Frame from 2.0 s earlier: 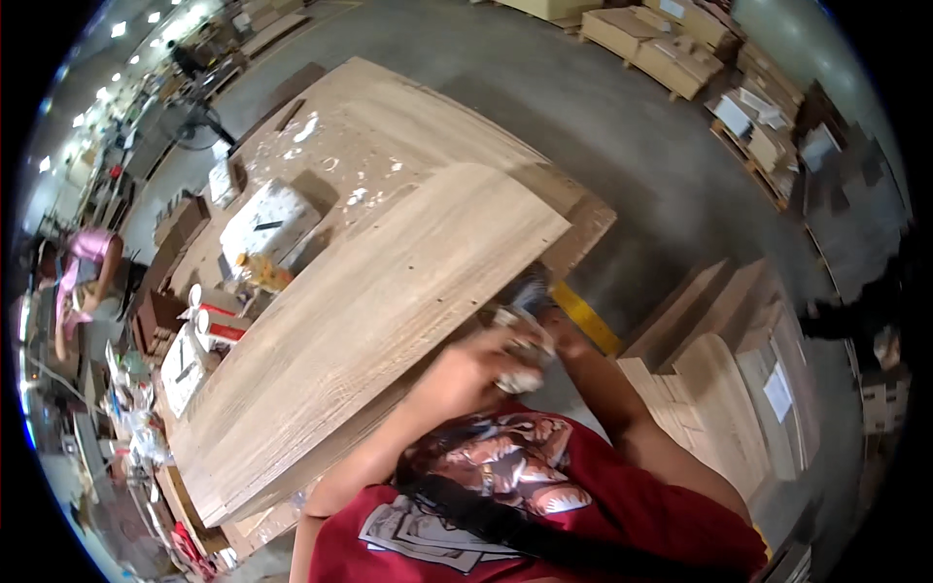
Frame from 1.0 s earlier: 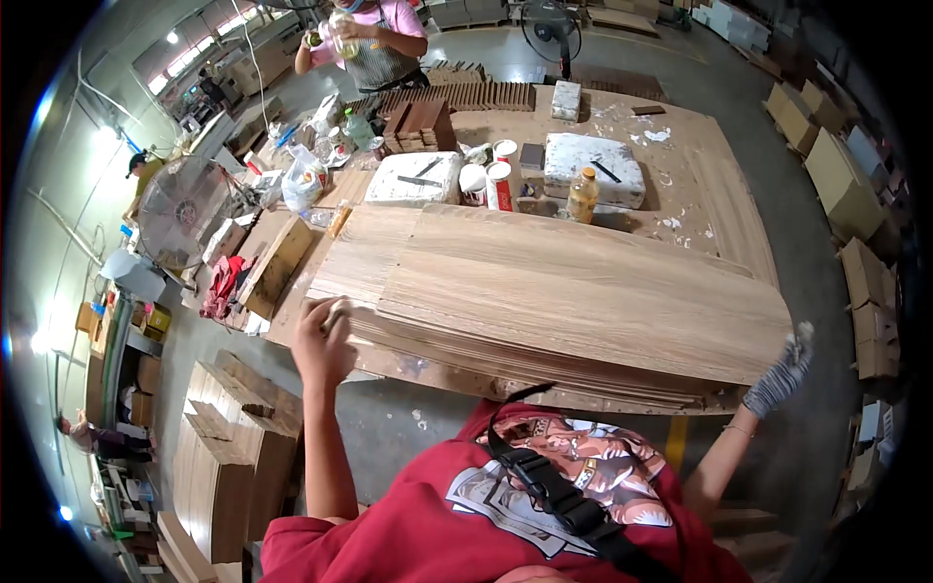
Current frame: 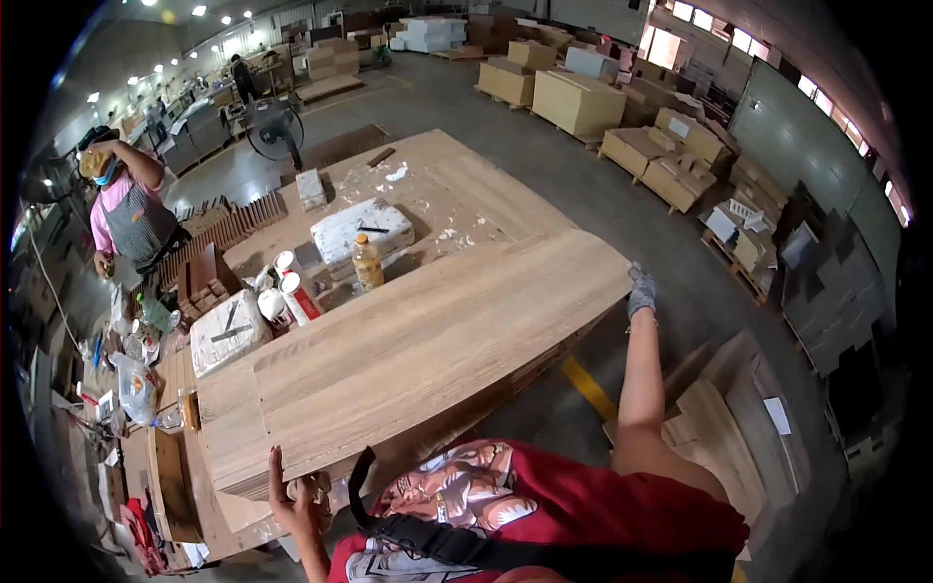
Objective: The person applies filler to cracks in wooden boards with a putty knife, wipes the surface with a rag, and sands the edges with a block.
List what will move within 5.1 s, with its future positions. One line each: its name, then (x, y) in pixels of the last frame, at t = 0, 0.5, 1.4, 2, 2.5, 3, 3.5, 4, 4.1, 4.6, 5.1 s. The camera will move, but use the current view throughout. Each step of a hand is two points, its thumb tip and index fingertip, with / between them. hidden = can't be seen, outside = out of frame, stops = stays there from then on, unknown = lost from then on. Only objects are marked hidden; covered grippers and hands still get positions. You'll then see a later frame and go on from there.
long wooden board with rounded corner: (445, 343) (450, 352) (425, 267) (432, 336) (453, 332) (447, 334) (430, 328) (431, 340) (429, 339) (407, 351) (407, 351)
large crumpled white rag: (313, 493) (317, 502) (231, 414) (236, 461) (161, 435) (324, 373) (300, 391) (392, 354) stops
dark sanding pad: hidden hidden (578, 298) (578, 298) (578, 298) (578, 298) (580, 281) (628, 183) (573, 188) (470, 240) (466, 239)
small stained cloth wad: (636, 270) (627, 260) hidden hidden (747, 268) (707, 225) (668, 190) (634, 163) (561, 178) (464, 220) (455, 224)
left hand: (301, 480)/(269, 451) (302, 483)/(268, 454) (213, 364)/(212, 368) (204, 420)/(207, 421) (161, 421)/(159, 418) (333, 371)/(321, 351) (307, 392)/(294, 376) (408, 363)/(391, 341) (412, 360)/(396, 336) (418, 363)/(396, 335) (419, 368)/(399, 343)
right hand: (627, 262)/(632, 258) (637, 259)/(629, 250) (566, 179)/(568, 180) (547, 227)/(551, 235) (772, 277)/(751, 266) (588, 315)/(594, 309) (588, 286)/(589, 272) (641, 188)/(637, 165) (579, 200)/(578, 170) (482, 250)/(458, 224) (475, 238)/(455, 221)

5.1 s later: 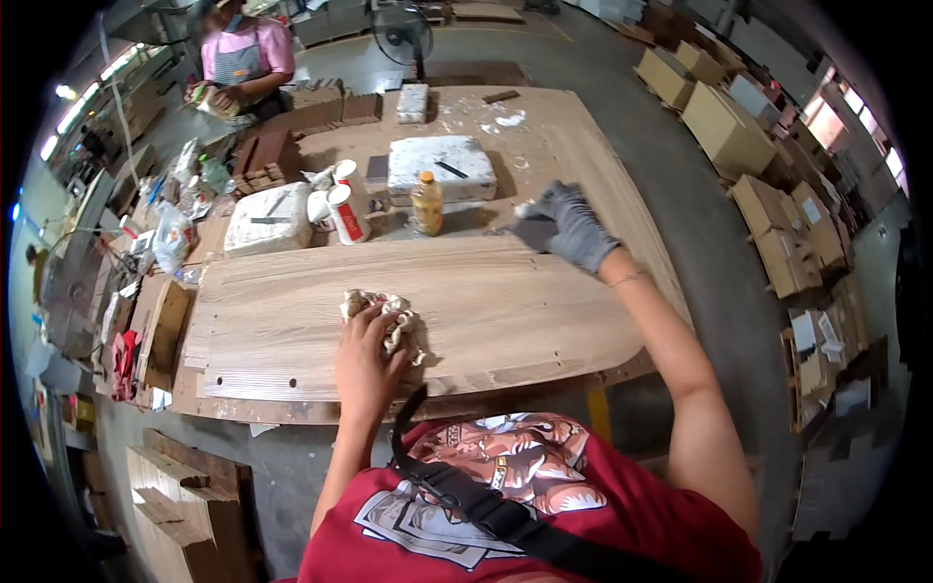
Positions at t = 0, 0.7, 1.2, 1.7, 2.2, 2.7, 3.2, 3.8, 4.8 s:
long wooden board with rounded corner: (423, 313) (423, 313) (423, 313) (423, 313) (423, 313) (423, 313) (423, 313) (423, 313) (478, 313)
large crumpled white rag: (385, 321) (381, 320) (386, 320) (386, 317) (387, 320) (383, 318) (383, 320) (383, 319) (541, 276)
dark sanding pad: (534, 232) (418, 248) (438, 236) (546, 233) (533, 250) (537, 241) (519, 245) (518, 242) (637, 347)
small stained cloth wad: (526, 210) (405, 236) (469, 225) (536, 216) (525, 236) (535, 225) (515, 235) (515, 233) hidden
left hand: (403, 351)/(394, 316) (404, 349)/(393, 314) (409, 348)/(397, 312) (407, 348)/(397, 312) (413, 350)/(399, 315) (402, 350)/(394, 315) (401, 350)/(394, 316) (399, 348)/(392, 316) (540, 299)/(553, 268)
right hand: (543, 235)/(528, 206) (437, 252)/(406, 238) (455, 237)/(427, 222) (549, 233)/(533, 219) (540, 248)/(527, 239) (554, 247)/(537, 230) (534, 239)/(527, 231) (519, 233)/(520, 233) (627, 356)/(633, 339)

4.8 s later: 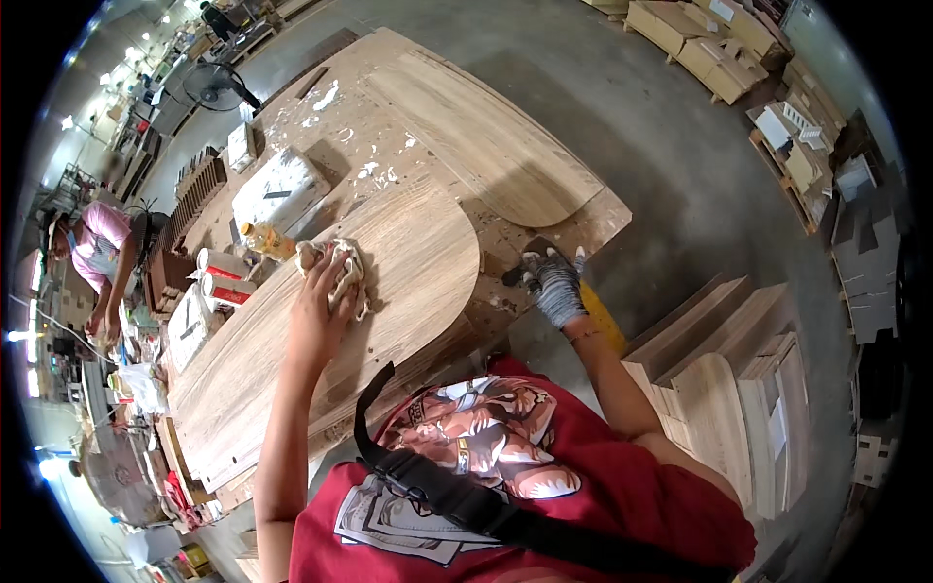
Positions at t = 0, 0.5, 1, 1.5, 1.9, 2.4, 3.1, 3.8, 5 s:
large crumpled white rag: (335, 271) (291, 333) stops
small stained cloth wad: hidden hidden (465, 171) (461, 185) (466, 182) (453, 173) (437, 162) (454, 166) (454, 162)
small yellow sanding block: hidden hidden (475, 183) (474, 177) (468, 183) (460, 198) (431, 159) (447, 157) (443, 162)
left hand: (349, 293)/(344, 255) (309, 352)/(295, 320) stops
right hand: (537, 265)/(536, 243) (476, 259)/(477, 242) (480, 171)/(464, 159) (453, 202)/(462, 152) (467, 193)/(459, 163) (477, 210)/(472, 185) (444, 163)/(434, 148) (458, 175)/(449, 155) (454, 166)/(444, 153)

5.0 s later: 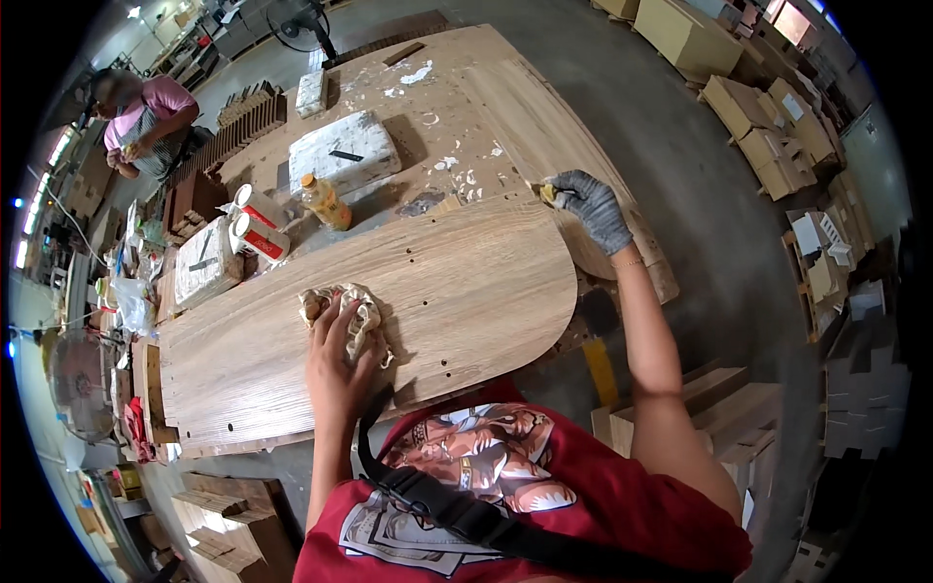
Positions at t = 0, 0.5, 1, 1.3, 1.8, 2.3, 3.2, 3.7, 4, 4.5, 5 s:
large crumpled white rag: (345, 318) (344, 314) (341, 315) (381, 312) (531, 203) (578, 281) (576, 325) (548, 387) (306, 308) (260, 293) (260, 291)
small stained cloth wad: (557, 195) (550, 200) (569, 297) (592, 323) (519, 367) (530, 371) (647, 316) (610, 291) (546, 368) (460, 389) (536, 367)
small yellow sanding block: (547, 192) (544, 197) (572, 303) (597, 326) (535, 357) (546, 367) (659, 298) (615, 272) (547, 369) (455, 387) (534, 361)
left hand: (367, 342)/(355, 306) (368, 340)/(355, 306) (362, 341)/(351, 310) (395, 336)/(387, 299) (543, 225)/(543, 191) (576, 318)/(587, 290) (559, 369)/(585, 340) (530, 430)/(558, 406) (303, 324)/(307, 291) (260, 297)/(257, 275) (262, 297)/(258, 274)
right hand: (555, 199)/(551, 184) (556, 207)/(553, 190) (586, 311)/(585, 293) (602, 338)/(605, 312) (534, 372)/(533, 341) (544, 378)/(530, 349) (660, 331)/(644, 297) (621, 304)/(617, 285) (545, 384)/(561, 355) (457, 401)/(471, 386) (537, 376)/(548, 366)

